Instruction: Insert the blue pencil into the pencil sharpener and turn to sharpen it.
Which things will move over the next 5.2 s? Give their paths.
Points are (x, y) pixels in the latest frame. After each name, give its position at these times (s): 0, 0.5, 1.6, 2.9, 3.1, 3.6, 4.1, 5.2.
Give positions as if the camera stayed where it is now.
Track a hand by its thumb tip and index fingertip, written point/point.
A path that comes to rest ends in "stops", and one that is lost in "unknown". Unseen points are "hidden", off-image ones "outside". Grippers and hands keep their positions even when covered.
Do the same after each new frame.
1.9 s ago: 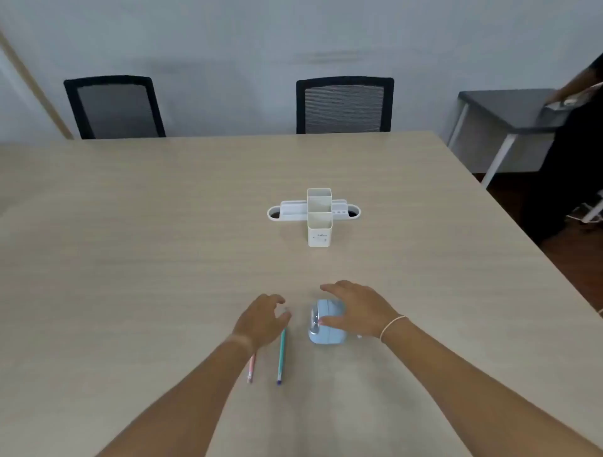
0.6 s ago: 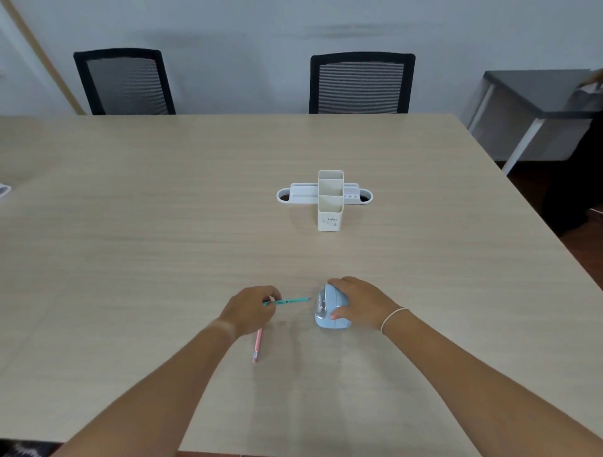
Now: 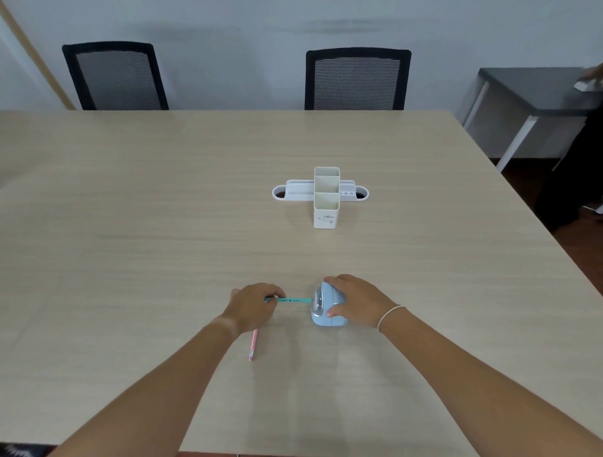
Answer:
blue pencil: (286, 300) (301, 300) hidden (293, 298) stops
light blue crank pencil sharpener: (329, 305) (329, 304) (337, 304) (344, 304) stops
left hand: (270, 294)/(284, 297) (287, 294)/(296, 302) (326, 282)/(330, 262) (346, 319)/(341, 287) stops
right hand: (327, 310)/(324, 278) (326, 311)/(324, 278) (370, 286)/(362, 264) (362, 320)/(361, 326) (372, 298)/(369, 305) (374, 312)/(366, 316) (374, 313)/(367, 319) (371, 278)/(365, 283)

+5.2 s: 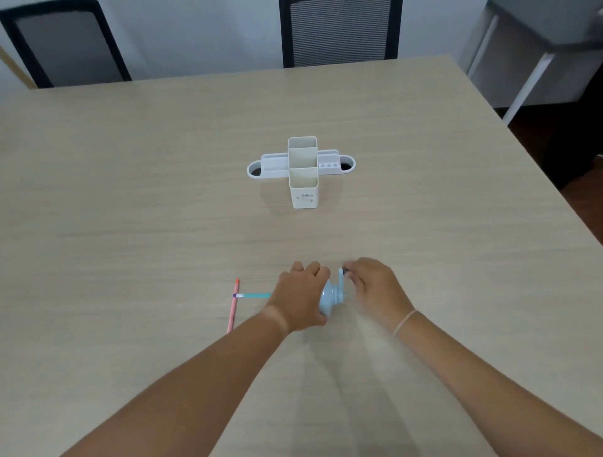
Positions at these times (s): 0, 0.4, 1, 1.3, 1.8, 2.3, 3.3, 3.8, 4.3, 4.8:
right hand: (350, 269)/(345, 272) (353, 311)/(347, 316) (353, 302)/(344, 304) (350, 307)/(345, 311) (350, 287)/(344, 295) (349, 274)/(347, 280) (349, 271)/(344, 275) (350, 281)/(345, 287) (350, 283)/(346, 289) (353, 279)/(345, 285)

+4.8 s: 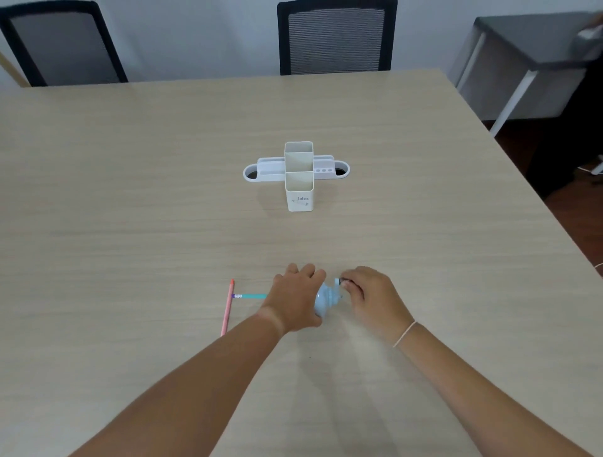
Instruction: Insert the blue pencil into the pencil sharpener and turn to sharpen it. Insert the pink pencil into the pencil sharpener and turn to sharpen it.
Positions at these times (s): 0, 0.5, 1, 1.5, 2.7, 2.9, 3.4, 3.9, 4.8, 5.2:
blue pencil: (261, 296) (261, 296) (269, 298) (265, 300) (243, 341) (239, 343) (235, 358) stops
pink pencil: (227, 313) (227, 313) (227, 313) (227, 313) (227, 313) (227, 313) (224, 322) (234, 301) (260, 300) (272, 299)
light blue crank pencil sharpener: (320, 299) (318, 299) (299, 306) stops
left hand: (320, 315)/(318, 282) (330, 321)/(330, 261) (265, 291)/(276, 275) (264, 286)/(269, 289) (255, 323)/(256, 319) (257, 323)/(255, 318) (224, 319)/(223, 318) (230, 306)/(235, 304) (253, 293)/(260, 302) (267, 293)/(275, 302)
right hand: (347, 280)/(339, 285) (345, 279)/(338, 276) (290, 304)/(290, 271) (296, 301)/(296, 279) (295, 302)/(297, 284) (296, 300)/(298, 284) (294, 300)/(297, 284) (294, 300)/(296, 288) (293, 304)/(296, 289) (291, 305)/(294, 284)

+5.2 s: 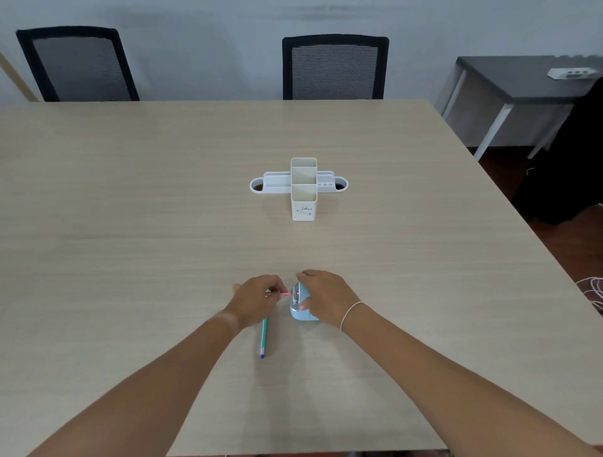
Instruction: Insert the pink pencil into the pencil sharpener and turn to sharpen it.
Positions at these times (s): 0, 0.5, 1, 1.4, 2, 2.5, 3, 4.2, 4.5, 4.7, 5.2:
pink pencil: (284, 294) (278, 292) (272, 289) stops
light blue crank pencil sharpener: (307, 301) (313, 297) (321, 295) stops
left hand: (276, 291)/(285, 298) (287, 273)/(298, 255) (328, 320)/(325, 276) (324, 312)/(318, 281) (322, 319)/(320, 286) stops
right hand: (300, 301)/(302, 283) (325, 255)/(324, 238) (352, 291)/(341, 286) (346, 317)/(350, 328) (351, 288)/(346, 292) (350, 305)/(349, 315) (350, 316)/(350, 326) (348, 270)/(341, 275) (350, 320)/(350, 332) (349, 273)/(342, 278) (350, 276)/(343, 280)

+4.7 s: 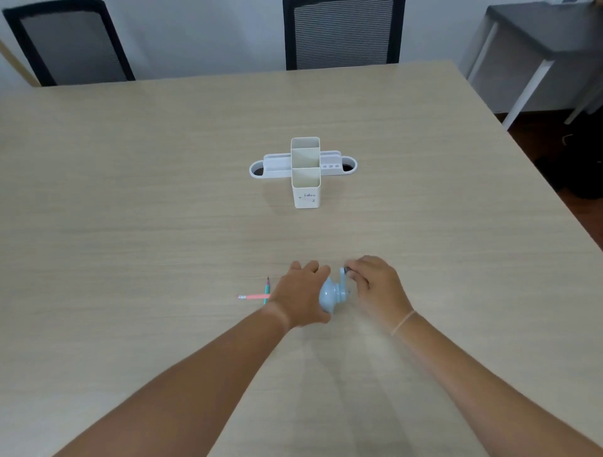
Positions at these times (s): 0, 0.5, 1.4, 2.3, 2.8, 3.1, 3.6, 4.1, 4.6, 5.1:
right hand: (353, 271)/(346, 275) (355, 274)/(347, 278) (353, 319)/(353, 331) (354, 326)/(348, 336) (352, 318)/(355, 331) (353, 270)/(345, 272) (354, 268)/(345, 269) (353, 271)/(346, 275) (354, 293)/(345, 297) (353, 320)/(356, 334)

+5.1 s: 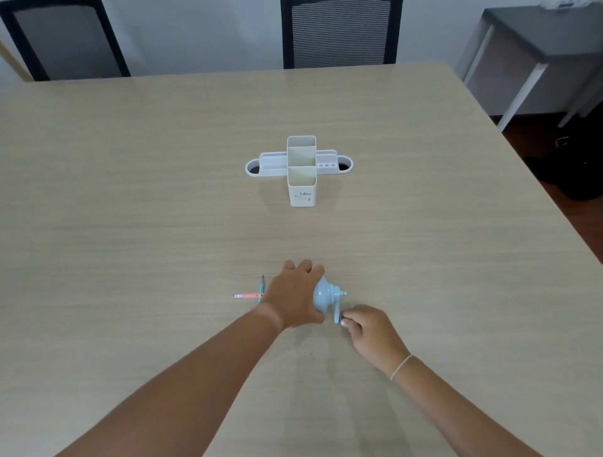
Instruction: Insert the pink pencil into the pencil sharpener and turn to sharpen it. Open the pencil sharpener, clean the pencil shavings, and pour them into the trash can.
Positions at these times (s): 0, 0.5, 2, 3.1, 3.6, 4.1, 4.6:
pink pencil: (258, 296) (258, 296) (269, 294) (236, 319) stops
light blue crank pencil sharpener: (319, 294) (320, 294) (298, 304) (299, 304) (299, 305) (299, 306) (305, 304)
left hand: (320, 316)/(316, 280) (323, 316)/(316, 281) (265, 289)/(267, 292) (236, 316)/(241, 317) (238, 319)/(239, 316) (241, 287)/(235, 281) (264, 227)/(256, 211)
right hand: (347, 319)/(350, 332) (351, 275)/(344, 277) (291, 304)/(291, 278) (293, 307)/(291, 280) (293, 306)/(289, 279) (289, 305)/(287, 272) (297, 239)/(303, 207)

